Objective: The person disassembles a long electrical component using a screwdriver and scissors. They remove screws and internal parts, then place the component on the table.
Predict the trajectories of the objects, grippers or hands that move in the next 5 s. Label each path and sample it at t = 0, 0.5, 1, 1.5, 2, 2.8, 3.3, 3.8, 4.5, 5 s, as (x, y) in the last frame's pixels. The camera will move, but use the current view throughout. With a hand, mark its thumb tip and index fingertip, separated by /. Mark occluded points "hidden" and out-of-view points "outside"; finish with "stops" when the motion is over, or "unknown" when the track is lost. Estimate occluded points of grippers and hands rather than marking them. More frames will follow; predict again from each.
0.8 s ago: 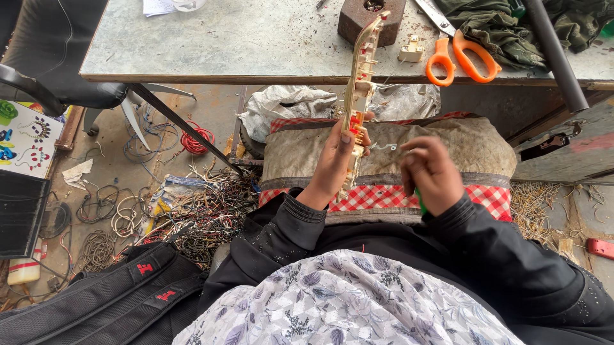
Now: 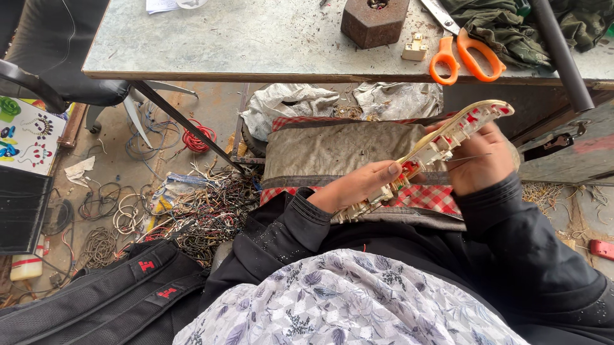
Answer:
cream and red power strip panel: (422, 158) (411, 145) (375, 117) (366, 112) (355, 108) (341, 103) (340, 103) (339, 107) (331, 103) (342, 110)
green-handled screwdriver: (409, 183) (402, 176) (420, 167) (408, 160) (411, 161) (409, 159) (405, 163) (411, 176) (398, 183) (394, 185)
left hand: (394, 165)/(418, 178) (377, 154)/(409, 164) (349, 127)/(398, 133) (337, 123)/(385, 120) (329, 124)/(374, 114) (318, 116)/(367, 106) (319, 116)/(369, 107) (308, 115)/(375, 110) (300, 122)/(367, 108) (320, 141)/(361, 109)
right hand: (462, 130)/(458, 119) (422, 145)/(408, 138) (413, 153)/(400, 150) (407, 164)/(394, 156) (416, 155)/(401, 155) (416, 155)/(400, 157) (413, 167)/(397, 160) (417, 178)/(402, 177) (402, 187)/(390, 182) (401, 179)/(386, 185)

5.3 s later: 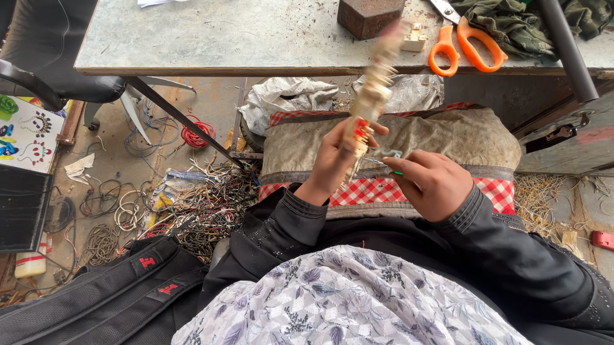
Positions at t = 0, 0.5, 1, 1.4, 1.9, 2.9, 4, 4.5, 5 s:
cream and red power strip panel: (367, 110) (322, 96) (318, 105) (310, 114) (340, 119) (374, 106) (361, 99) stops
green-handled screwdriver: (395, 172) (396, 172) (392, 183) (390, 185) (391, 183) (391, 181) (401, 164) stops
left hand: (353, 138)/(381, 118) (295, 114)/(359, 96) (296, 138)/(367, 114) (298, 155)/(363, 111) (323, 166)/(358, 113) (354, 152)/(371, 109) (354, 132)/(369, 115) stops
right hand: (399, 178)/(387, 161) (402, 184)/(390, 162) (402, 184)/(385, 178) (405, 179)/(380, 183) (404, 179)/(382, 182) (390, 184)/(376, 170) (407, 170)/(398, 150) (402, 174)/(403, 160) (400, 172)/(398, 156)

